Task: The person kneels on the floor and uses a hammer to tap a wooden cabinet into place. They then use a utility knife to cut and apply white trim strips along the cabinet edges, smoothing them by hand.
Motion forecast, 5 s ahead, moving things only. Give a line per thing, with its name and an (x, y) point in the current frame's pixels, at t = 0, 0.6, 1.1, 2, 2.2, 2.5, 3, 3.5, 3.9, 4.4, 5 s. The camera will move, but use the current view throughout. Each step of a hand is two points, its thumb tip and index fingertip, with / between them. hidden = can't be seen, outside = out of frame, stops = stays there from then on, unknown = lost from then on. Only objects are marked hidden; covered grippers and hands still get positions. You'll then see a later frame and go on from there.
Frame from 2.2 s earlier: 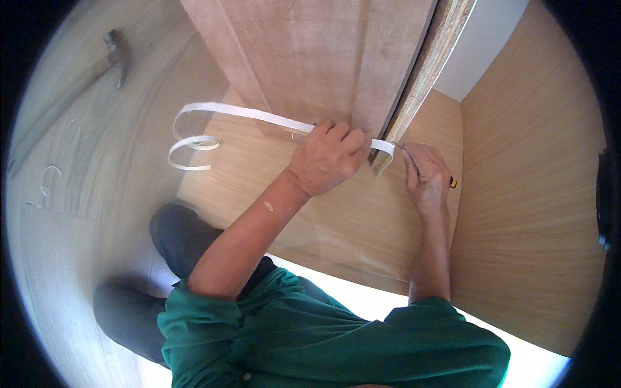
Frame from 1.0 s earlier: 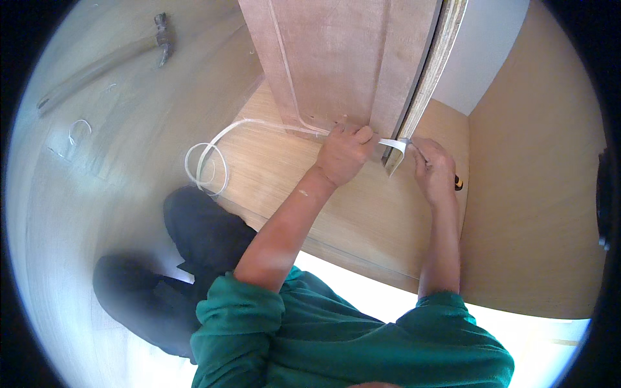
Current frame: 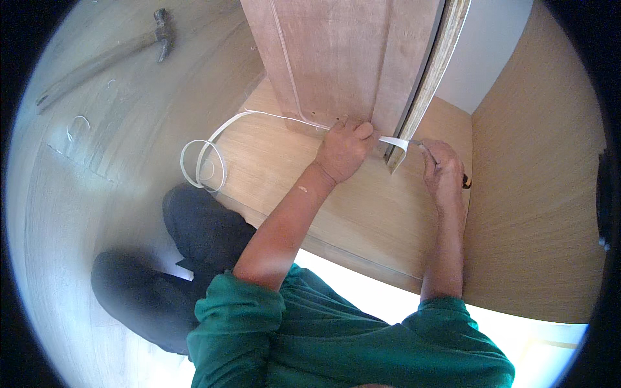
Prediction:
white trim strip: (245, 113) (243, 115) (244, 115) (244, 114) (243, 115) (249, 121) (245, 117) (244, 115) (240, 122) (236, 122) (235, 124)
black and yellow utility knife: (443, 165) (436, 166) (432, 166) (433, 170) (430, 173) (429, 168) (430, 173) (434, 174) (425, 166) (431, 169) (434, 170)
left hand: (368, 147)/(376, 136) (368, 147)/(376, 135) (365, 148)/(374, 136) (357, 150)/(366, 141) (360, 152)/(370, 141) (357, 154)/(365, 142) (354, 153)/(365, 141) (353, 150)/(362, 140) (349, 150)/(353, 143) (344, 151)/(354, 141) (344, 151)/(349, 143)

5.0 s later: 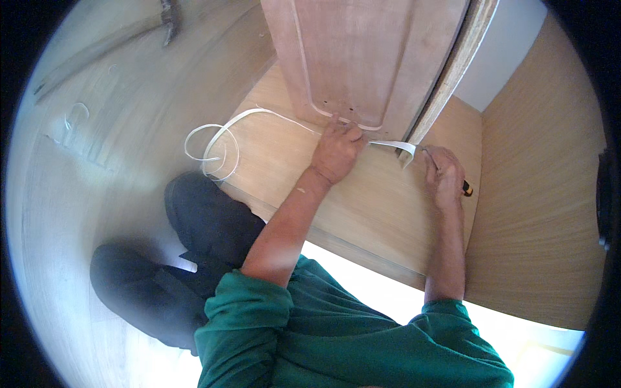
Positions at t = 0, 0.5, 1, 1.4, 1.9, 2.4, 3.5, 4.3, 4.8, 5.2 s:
white trim strip: (254, 110) (253, 110) (251, 110) (252, 107) (254, 107) (300, 80) (300, 80) (300, 80) (300, 80) (289, 75)
black and yellow utility knife: (445, 172) (437, 170) (439, 174) (444, 177) (452, 180) (316, 271) (247, 268) (418, 130) (477, 111) (489, 139)
left hand: (360, 147)/(365, 139) (355, 150)/(359, 142) (353, 150)/(357, 142) (351, 150)/(354, 142) (353, 161)/(360, 148) (136, 220)/(125, 204) (119, 294)/(98, 284) (234, 233)/(227, 217) (369, 183)/(364, 161) (426, 162)/(443, 143)
right hand: (427, 157)/(428, 151) (421, 158)/(420, 150) (418, 157)/(419, 154) (426, 164)/(425, 159) (438, 174)/(437, 168) (307, 232)/(296, 242) (248, 262)/(232, 250) (492, 93)/(432, 66) (479, 94)/(453, 90) (494, 132)/(477, 130)

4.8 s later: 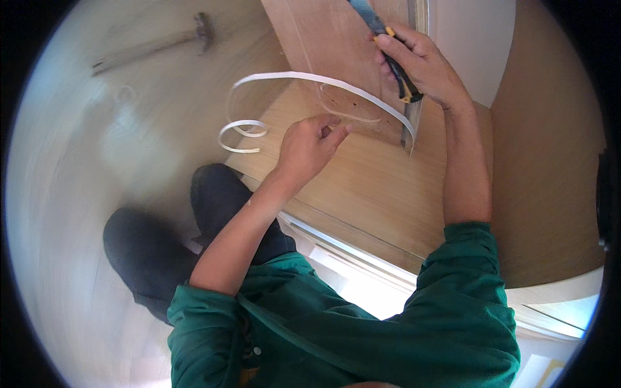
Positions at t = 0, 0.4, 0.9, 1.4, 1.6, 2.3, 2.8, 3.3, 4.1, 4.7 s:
white trim strip: (272, 75) (269, 70) (270, 81) (268, 86) (270, 90) (268, 93) stops
black and yellow utility knife: (390, 56) (419, 77) (448, 152) (451, 151) (453, 152) (449, 151) (451, 146) (452, 153) stops
left hand: (340, 140)/(337, 126) (381, 115)/(392, 98) (380, 137)/(382, 126) (377, 133)/(378, 126) (374, 135)/(377, 128) (371, 137)/(374, 130) (370, 135)/(374, 126) (367, 135)/(370, 129) (366, 141)/(370, 136) (363, 139)/(367, 134)
right hand: (377, 41)/(370, 50) (416, 68)/(409, 75) (440, 149)/(438, 142) (436, 139)/(436, 135) (434, 140)/(436, 134) (428, 136)/(429, 132) (431, 135)/(433, 130) (431, 141)/(434, 136) (429, 140)/(430, 135) (427, 139)/(432, 141)

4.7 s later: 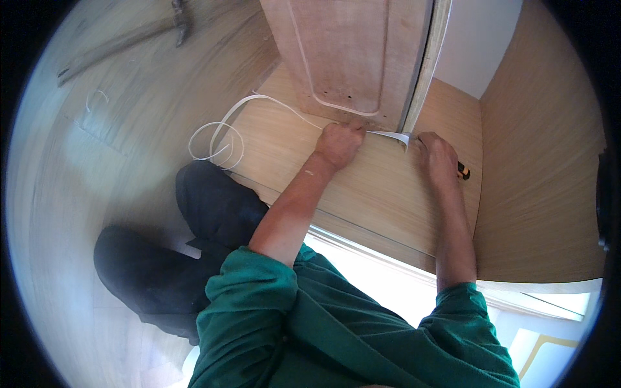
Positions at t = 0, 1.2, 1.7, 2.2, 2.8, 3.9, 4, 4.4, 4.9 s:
white trim strip: (255, 96) (254, 92) (249, 92) (251, 92) (249, 94) (246, 92) (249, 93) (234, 102) (139, 156)
black and yellow utility knife: (441, 157) (442, 156) (441, 158) (441, 163) (443, 160) (443, 161) (444, 165) (441, 169) (265, 264)
left hand: (353, 140)/(358, 134) (348, 143)/(351, 139) (348, 146)/(349, 143) (345, 146)/(344, 144) (347, 151)/(347, 149) (339, 152)/(340, 150) (341, 153)/(341, 151) (266, 151)/(264, 149) (40, 217)/(40, 203)
right hand: (419, 142)/(422, 144) (418, 142)/(421, 143) (420, 148)/(420, 147) (419, 149)/(419, 148) (420, 149)/(420, 146) (422, 151)/(420, 149) (422, 151)/(419, 150) (419, 156)/(417, 153) (244, 255)/(237, 248)

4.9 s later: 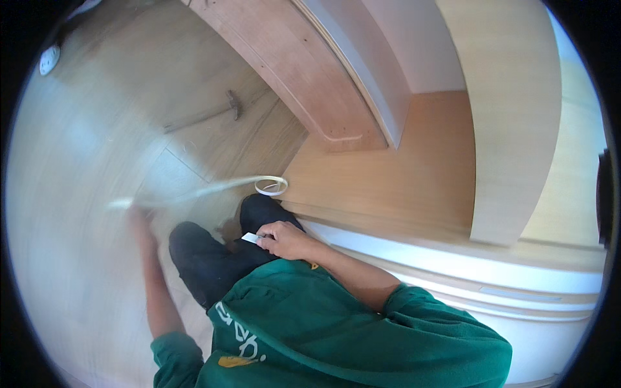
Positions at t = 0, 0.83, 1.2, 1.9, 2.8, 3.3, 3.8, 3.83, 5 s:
white trim strip: (209, 189) (184, 315) (157, 334) (72, 366) (109, 267) hidden hidden hidden hidden
black and yellow utility knife: (279, 249) (285, 271) (267, 249) (529, 58) (529, 96) (536, 54) hidden hidden hidden
left hand: (136, 209)/(137, 204) (175, 371)/(160, 359) outside (50, 299)/(48, 291) (97, 298)/(94, 298) unknown
right hand: (260, 237)/(260, 236) (265, 267)/(263, 262) (246, 243)/(243, 233) unknown

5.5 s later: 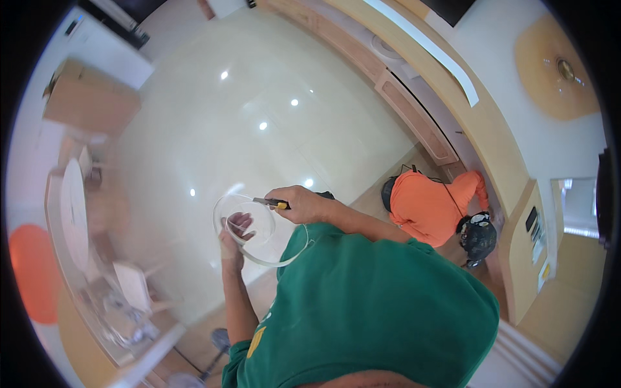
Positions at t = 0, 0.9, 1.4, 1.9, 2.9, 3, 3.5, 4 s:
white trim strip: (254, 242) (186, 101) (157, 78) (163, 106) (161, 4) (163, 0) outside hidden
black and yellow utility knife: (278, 204) (277, 71) (265, 72) (230, 8) (204, 6) (203, 6) (180, 7) (161, 10)
left hand: (224, 222)/(240, 215) (176, 105)/(179, 108) (155, 81)/(155, 86) (165, 104)/(164, 109) (158, 6)/(157, 8) (161, 0)/(161, 2) outside outside
right hand: (282, 208)/(272, 201) (272, 74)/(277, 70) (261, 74)/(262, 76) (226, 10)/(230, 9) (203, 7)/(203, 8) (200, 8)/(200, 9) (177, 10)/(177, 11) (164, 8)/(163, 10)

